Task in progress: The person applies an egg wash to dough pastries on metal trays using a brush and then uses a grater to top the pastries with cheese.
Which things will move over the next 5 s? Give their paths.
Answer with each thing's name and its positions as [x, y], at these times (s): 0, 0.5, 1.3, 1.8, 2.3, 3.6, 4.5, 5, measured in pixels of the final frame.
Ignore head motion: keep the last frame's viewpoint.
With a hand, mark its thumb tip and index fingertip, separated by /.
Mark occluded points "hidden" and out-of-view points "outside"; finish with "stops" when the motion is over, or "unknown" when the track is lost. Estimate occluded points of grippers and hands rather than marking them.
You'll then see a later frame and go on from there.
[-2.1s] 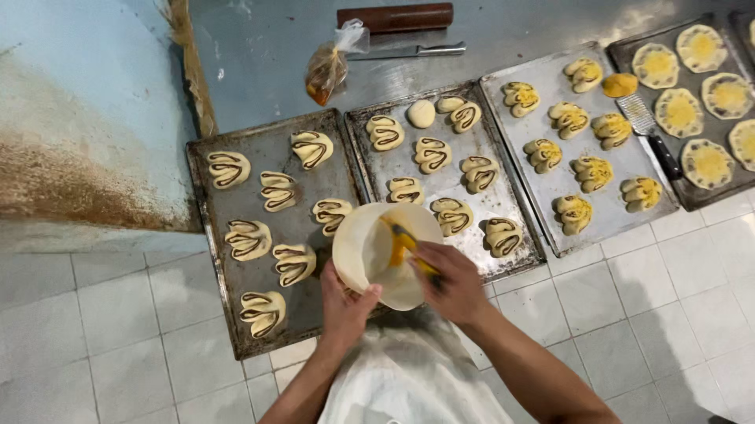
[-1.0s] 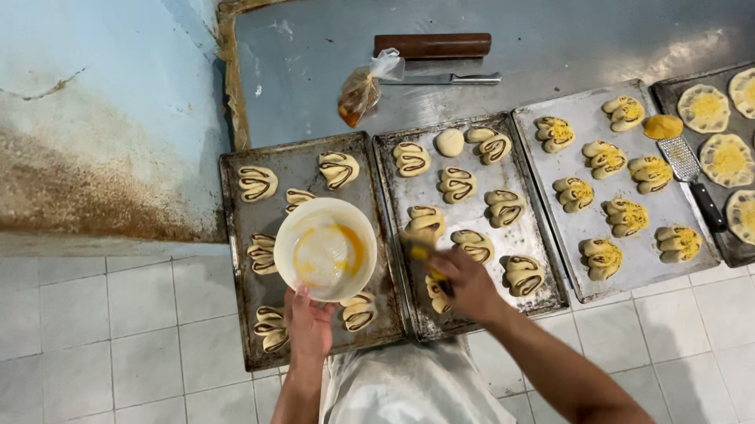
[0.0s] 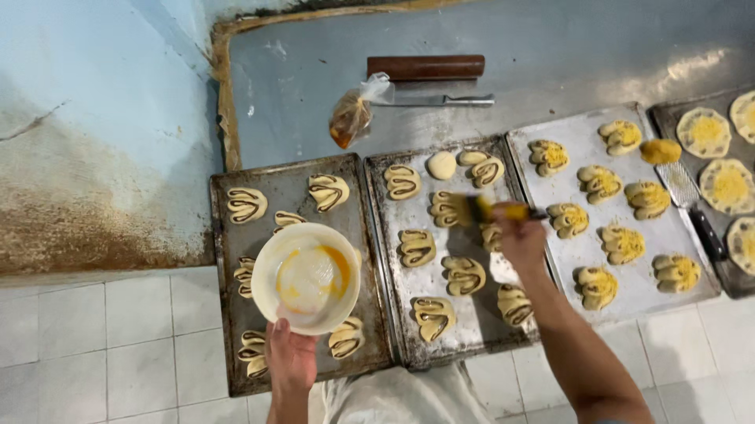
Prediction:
white plastic tub: [307, 278] [291, 287] [290, 289] [291, 292] [369, 266] [383, 248] stops
yellow-handled brush: [490, 211] [483, 158] [405, 211] [436, 196] [393, 269] [484, 183] [514, 196] [559, 217]
left hand: [281, 320]/[287, 294] [267, 328]/[279, 304] [262, 332]/[272, 302] [265, 337]/[273, 307] [354, 299]/[334, 275] [356, 283]/[361, 268] stops
right hand: [495, 218]/[493, 211] [489, 170]/[486, 159] [421, 224]/[412, 219] [441, 209]/[441, 201] [401, 293]/[395, 274] [496, 208]/[487, 189] [515, 215]/[513, 197] [559, 235]/[560, 224]

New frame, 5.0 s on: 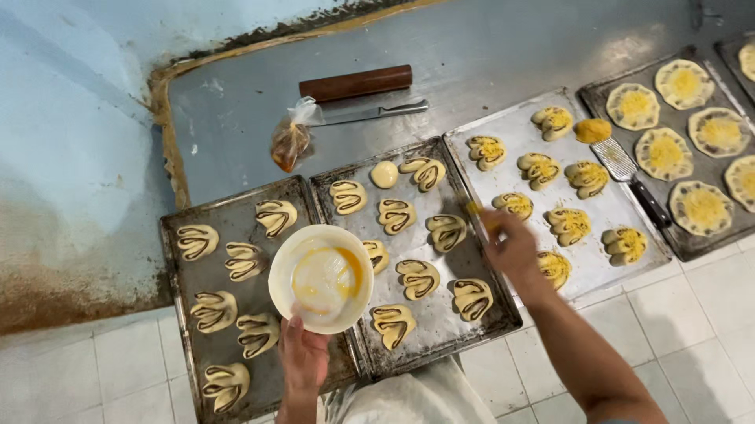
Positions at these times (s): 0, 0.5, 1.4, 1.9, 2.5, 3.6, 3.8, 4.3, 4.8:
white plastic tub: [321, 279] [321, 284] [312, 307] [303, 355] [189, 406] outside outside outside [216, 386]
yellow-handled brush: [484, 217] [500, 263] [489, 336] [326, 369] [241, 376] [317, 321] [322, 284] [266, 390] outside
left hand: [295, 322]/[304, 299] [294, 329]/[303, 299] [277, 352]/[288, 319] [292, 394]/[269, 364] outside outside outside outside outside/[191, 418]
right hand: [487, 234]/[485, 223] [508, 271]/[508, 264] [488, 361]/[479, 350] [337, 382]/[336, 368] [251, 374]/[252, 364] [320, 320]/[319, 315] [319, 282]/[319, 279] [281, 393]/[269, 384] outside/[219, 417]

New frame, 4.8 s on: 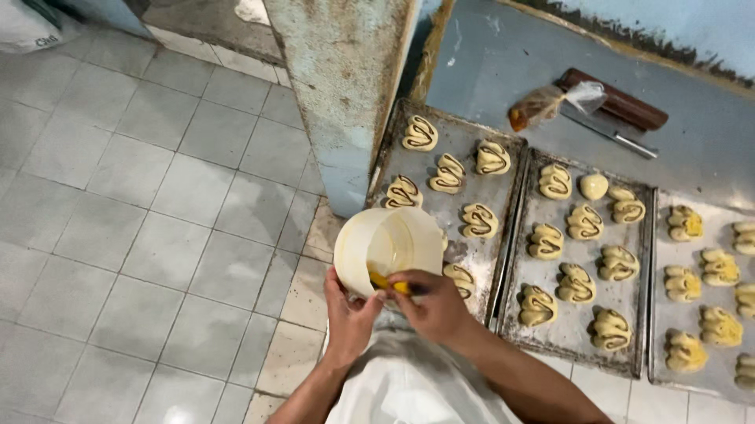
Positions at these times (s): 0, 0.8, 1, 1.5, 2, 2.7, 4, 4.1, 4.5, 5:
white plastic tub: [387, 250] [351, 238] [336, 233] [300, 232] [241, 236] [311, 241] [330, 223] [329, 223] [319, 216] [297, 211]
yellow-handled brush: [395, 285] [538, 307] [461, 331] [436, 290] [436, 204] [367, 265] [474, 179] [441, 194] [428, 207] [472, 131]
left hand: [379, 293]/[347, 262] [317, 264]/[327, 245] [298, 258]/[309, 239] [258, 255]/[271, 241] [207, 269]/[220, 254] [287, 267]/[273, 242] [292, 240]/[300, 234] [292, 239]/[301, 232] [282, 236]/[290, 226] [264, 235]/[272, 226]
right hand: [396, 287]/[393, 275] [533, 317]/[536, 309] [469, 350]/[463, 343] [442, 304]/[445, 295] [440, 215]/[443, 208] [361, 274]/[364, 267] [474, 198]/[472, 185] [440, 211]/[435, 208] [435, 213]/[439, 202] [469, 133]/[475, 127]

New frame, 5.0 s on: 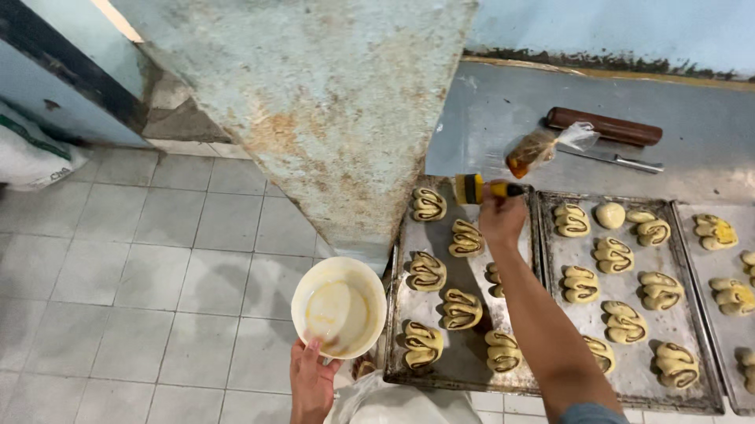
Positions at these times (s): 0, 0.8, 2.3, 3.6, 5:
white plastic tub: [339, 307] [354, 313] [386, 323] [465, 355] [410, 316]
yellow-handled brush: [486, 190] [440, 251] [494, 314] [499, 364] [584, 357]
left hand: [313, 342]/[316, 327] [323, 335]/[324, 318] [359, 345]/[343, 323] [451, 393]/[410, 331] [379, 346]/[358, 323]
right hand: [484, 192]/[488, 186] [440, 248]/[441, 241] [506, 318]/[501, 311] [480, 351]/[480, 343] [567, 377]/[563, 369]

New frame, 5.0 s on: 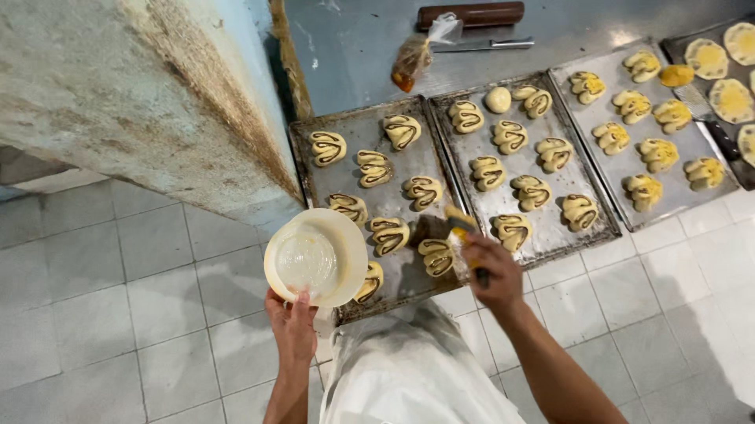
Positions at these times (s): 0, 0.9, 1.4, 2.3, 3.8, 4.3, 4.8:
white plastic tub: [316, 258] [413, 289] [499, 209] [541, 20] [539, 8] stops
yellow-handled brush: [468, 241] [438, 299] [504, 188] [536, 5] outside stops
metal grater with black handle: [705, 117] [705, 117] [705, 117] [705, 117] [711, 154] [659, 243] [610, 312]
chunk of yellow cheese: [676, 75] [676, 75] [676, 75] [676, 75] [695, 95] [687, 100] [660, 191]
left hand: [303, 295]/[281, 281] [369, 303]/[379, 291] [469, 211]/[481, 214] [546, 20]/[532, 32] [651, 201]/[649, 209] [609, 266]/[602, 267] [564, 312]/[564, 317]
right hand: [469, 264]/[462, 259] [436, 303]/[443, 283] [620, 338]/[650, 322] [659, 278]/[669, 257] [639, 119]/[643, 96] [637, 89]/[627, 89] [617, 159]/[605, 161]

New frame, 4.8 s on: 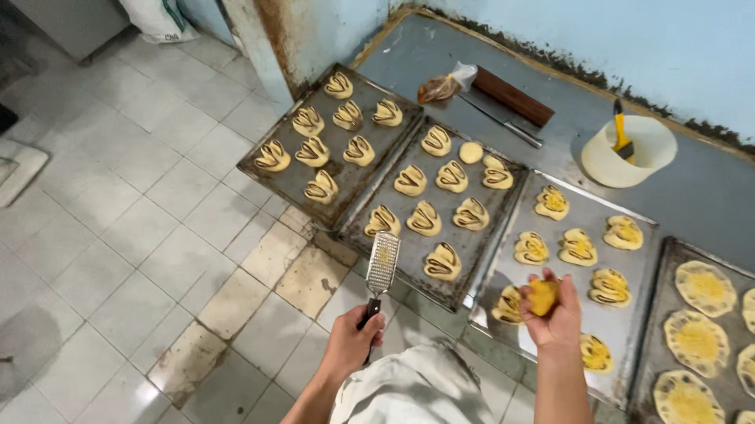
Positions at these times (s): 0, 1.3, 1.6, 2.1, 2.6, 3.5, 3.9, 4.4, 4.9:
metal grater with black handle: [377, 283] [348, 211] [362, 212] [369, 215] [369, 215] [394, 205] [409, 204] [407, 211] [431, 244]
chunk of yellow cheese: [541, 296] [378, 216] [364, 210] [374, 207] [375, 204] [407, 200] [419, 187] [416, 207] [440, 252]
left hand: [381, 314]/[381, 324] [346, 232]/[352, 246] [357, 238]/[359, 254] [362, 240]/[362, 247] [362, 242]/[362, 250] [388, 229]/[389, 237] [399, 232]/[399, 243] [400, 236]/[399, 246] [421, 268]/[421, 275]
right hand: [558, 279]/[547, 275] [405, 225]/[399, 223] [382, 221]/[389, 222] [398, 211]/[404, 213] [396, 210]/[400, 212] [432, 211]/[435, 211] [438, 203]/[442, 205] [443, 213]/[445, 215] [469, 259]/[471, 261]

